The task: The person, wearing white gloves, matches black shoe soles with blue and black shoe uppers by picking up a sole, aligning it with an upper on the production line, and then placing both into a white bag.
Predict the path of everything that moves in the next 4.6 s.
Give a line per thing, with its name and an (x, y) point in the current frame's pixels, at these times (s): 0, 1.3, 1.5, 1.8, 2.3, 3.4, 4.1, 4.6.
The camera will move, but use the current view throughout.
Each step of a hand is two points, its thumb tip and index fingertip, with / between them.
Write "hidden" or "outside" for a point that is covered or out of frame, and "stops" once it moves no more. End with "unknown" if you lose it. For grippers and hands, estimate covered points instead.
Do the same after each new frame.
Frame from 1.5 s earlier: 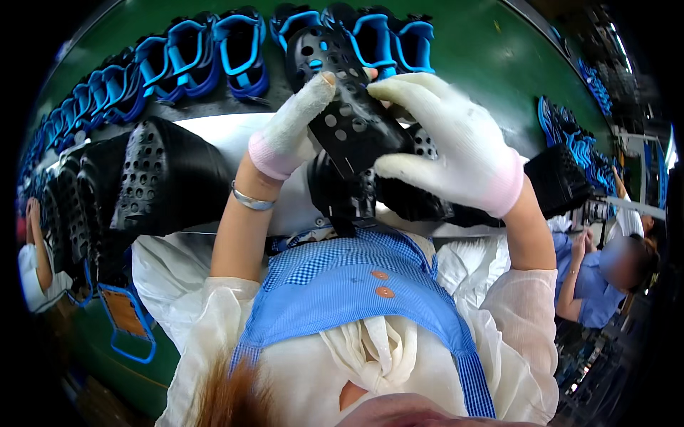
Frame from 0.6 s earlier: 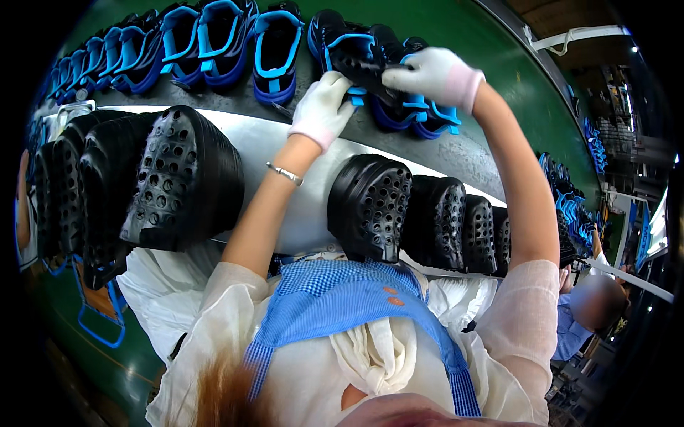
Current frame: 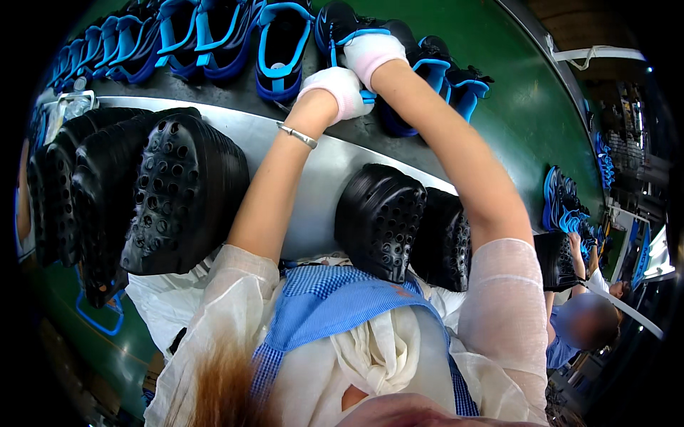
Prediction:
black perforated shoe insert: (398, 224) (398, 221) (404, 231) (410, 219) (403, 141) hidden hidden hidden
blue and black sneaker: (342, 48) (337, 97) (324, 65) stops
blue and black sneaker: (415, 88) (415, 88) (415, 88) (415, 88) (415, 88) (373, 56) (362, 52) (359, 65)
left hand: (368, 102)/(348, 99) (365, 103)/(357, 71) (376, 129)/(368, 99) (419, 149)/(450, 170) (391, 90)/(395, 81) (399, 112)/(379, 102) (395, 106)/(368, 99) (363, 80)/(360, 46)
right hand: (356, 60)/(355, 55) (400, 273)/(415, 237) (405, 282)/(421, 247) (428, 293)/(450, 249) (414, 196)/(437, 169) (391, 74)/(386, 67) (374, 41)/(374, 42) (492, 247)/(500, 226)

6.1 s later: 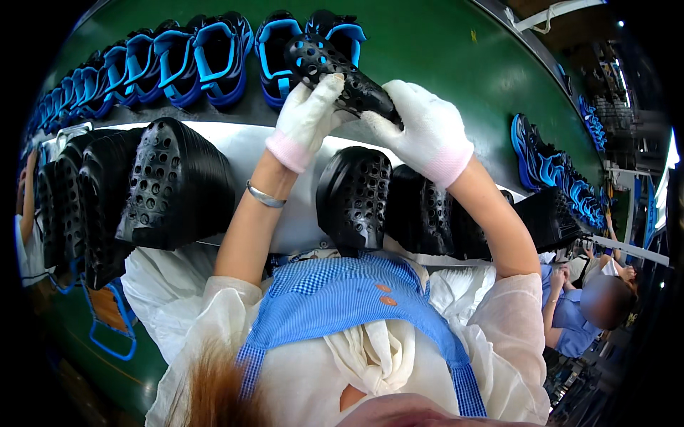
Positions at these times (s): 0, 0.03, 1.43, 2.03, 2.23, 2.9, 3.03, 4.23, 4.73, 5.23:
blue and black sneaker: (339, 41) (339, 41) (323, 59) (322, 54) (324, 57) (324, 56) (325, 59) hidden hidden hidden
left hand: (334, 76)/(353, 75) (334, 73)/(354, 73) (359, 96)/(342, 105) (355, 92)/(333, 104) (352, 93)/(331, 102) (312, 73)/(299, 44) (307, 103)/(298, 75) (186, 330)/(194, 330) (193, 356)/(187, 361) (202, 348)/(175, 361)
right hand: (367, 117)/(394, 107) (366, 115)/(393, 106) (324, 62)/(336, 62) (329, 63)/(323, 60) (318, 61)/(324, 58) (548, 205)/(545, 196) (545, 239)/(542, 231) (359, 255)/(356, 249) (354, 244)/(352, 241) (352, 243)/(351, 240)

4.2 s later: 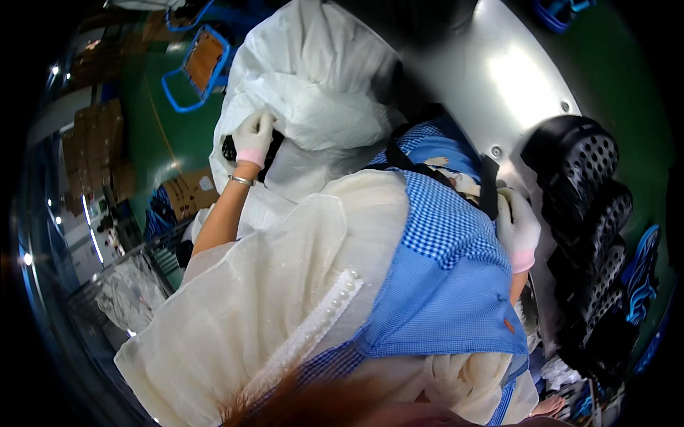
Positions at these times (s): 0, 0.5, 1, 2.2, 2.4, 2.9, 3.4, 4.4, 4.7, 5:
stack of black shoe inserts: (251, 148) (258, 147) (255, 148) (260, 150) (257, 153) (271, 85) (580, 156) (606, 230) (616, 229) (616, 229)
left hand: (267, 111)/(273, 119) (243, 144)/(233, 145) (259, 146)/(222, 136) (264, 156)/(239, 143) (244, 155)/(229, 134) (241, 99)/(268, 34) (556, 120)/(631, 95) (598, 188)/(632, 235) (546, 95)/(579, 96) (264, 49)/(281, 52)
right hand: (501, 199)/(502, 192) (504, 186)/(502, 183) (502, 184)/(502, 182) (502, 179)/(502, 178) (501, 175)/(502, 175) (499, 172)/(500, 168) (543, 187)/(584, 125) (565, 269)/(603, 264) (559, 329)/(604, 315) (514, 303)/(541, 250)

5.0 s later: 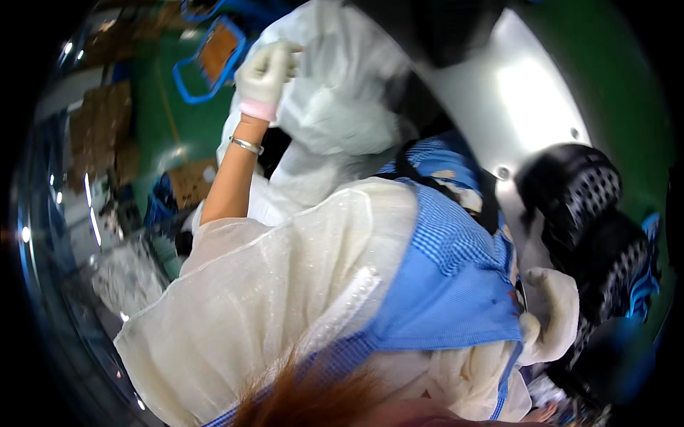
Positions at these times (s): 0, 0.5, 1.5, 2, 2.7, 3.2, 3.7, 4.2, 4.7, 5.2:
stack of black shoe inserts: hidden (265, 150) (267, 160) (275, 156) (273, 149) (271, 149) (245, 113) (422, 110) (461, 101) (464, 125)
left hand: (279, 53)/(295, 57) (258, 157)/(258, 157) (247, 156)/(256, 162) (257, 149)/(260, 156) (261, 128)/(261, 130) (251, 138)/(259, 139) (230, 112)/(237, 105) (391, 47)/(414, 86) (436, 85)/(448, 76) (408, 158)/(477, 140)
right hand: (510, 326)/(539, 277) (511, 237)/(517, 204) (504, 216)/(502, 188) (494, 206)/(493, 180) (486, 198)/(483, 174) (485, 205)/(485, 180) (478, 190)/(480, 167) (448, 158)/(456, 141) (496, 133)/(484, 134) (505, 134)/(490, 138)

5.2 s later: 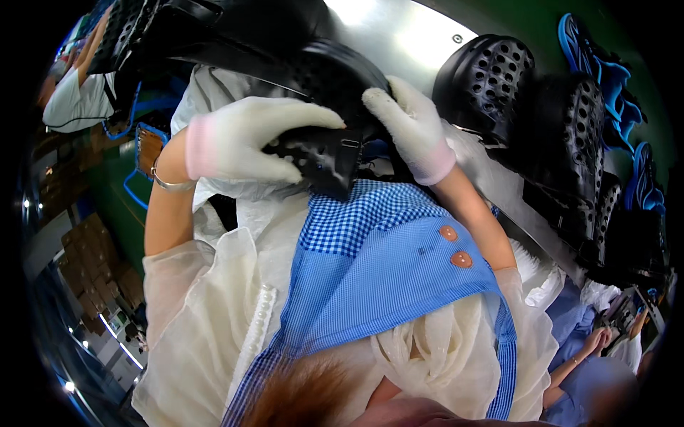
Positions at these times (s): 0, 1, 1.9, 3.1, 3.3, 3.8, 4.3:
stack of black shoe inserts: (326, 112) (403, 63) (553, 114) (572, 134) stops
black perforated shoe insert: hidden hidden hidden outside (507, 78) (491, 74) (491, 74)
left hand: (287, 173)/(338, 117) outside (613, 92)/(618, 70) outside (482, 120)/(531, 100) (272, 75)/(278, 53) (238, 219)/(233, 221)
right hand: (366, 93)/(364, 105) (432, 100)/(394, 103) (360, 122)/(349, 132) (357, 120)/(347, 127) (366, 140)/(362, 131) (384, 120)/(368, 125) (372, 117)/(362, 127)

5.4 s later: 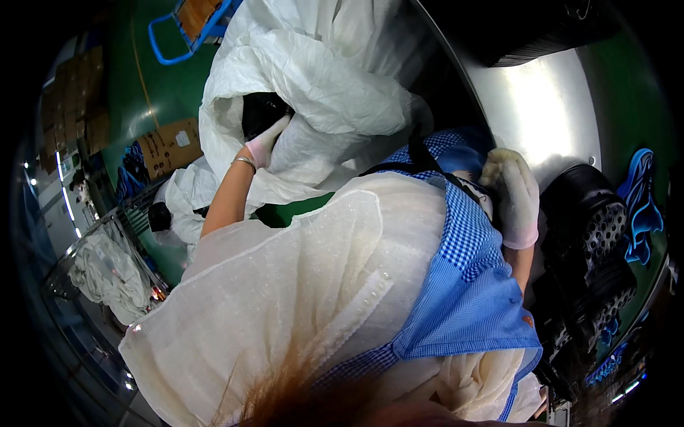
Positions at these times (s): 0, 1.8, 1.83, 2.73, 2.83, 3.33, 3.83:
stack of black shoe inserts: (265, 115) (337, 53) (344, 62) (502, 104) (515, 104) (596, 352) (592, 326)
left hand: (291, 115)/(308, 128) (240, 50)/(283, 18) (253, 43)/(298, 13) (467, 85)/outside (494, 69)/outside unknown
right hand: (507, 161)/(489, 153) (490, 187)/(517, 152) (483, 191)/(522, 151) (541, 168)/(505, 147) (550, 180)/(514, 159) (541, 361)/(553, 355) (568, 363)/(584, 365)

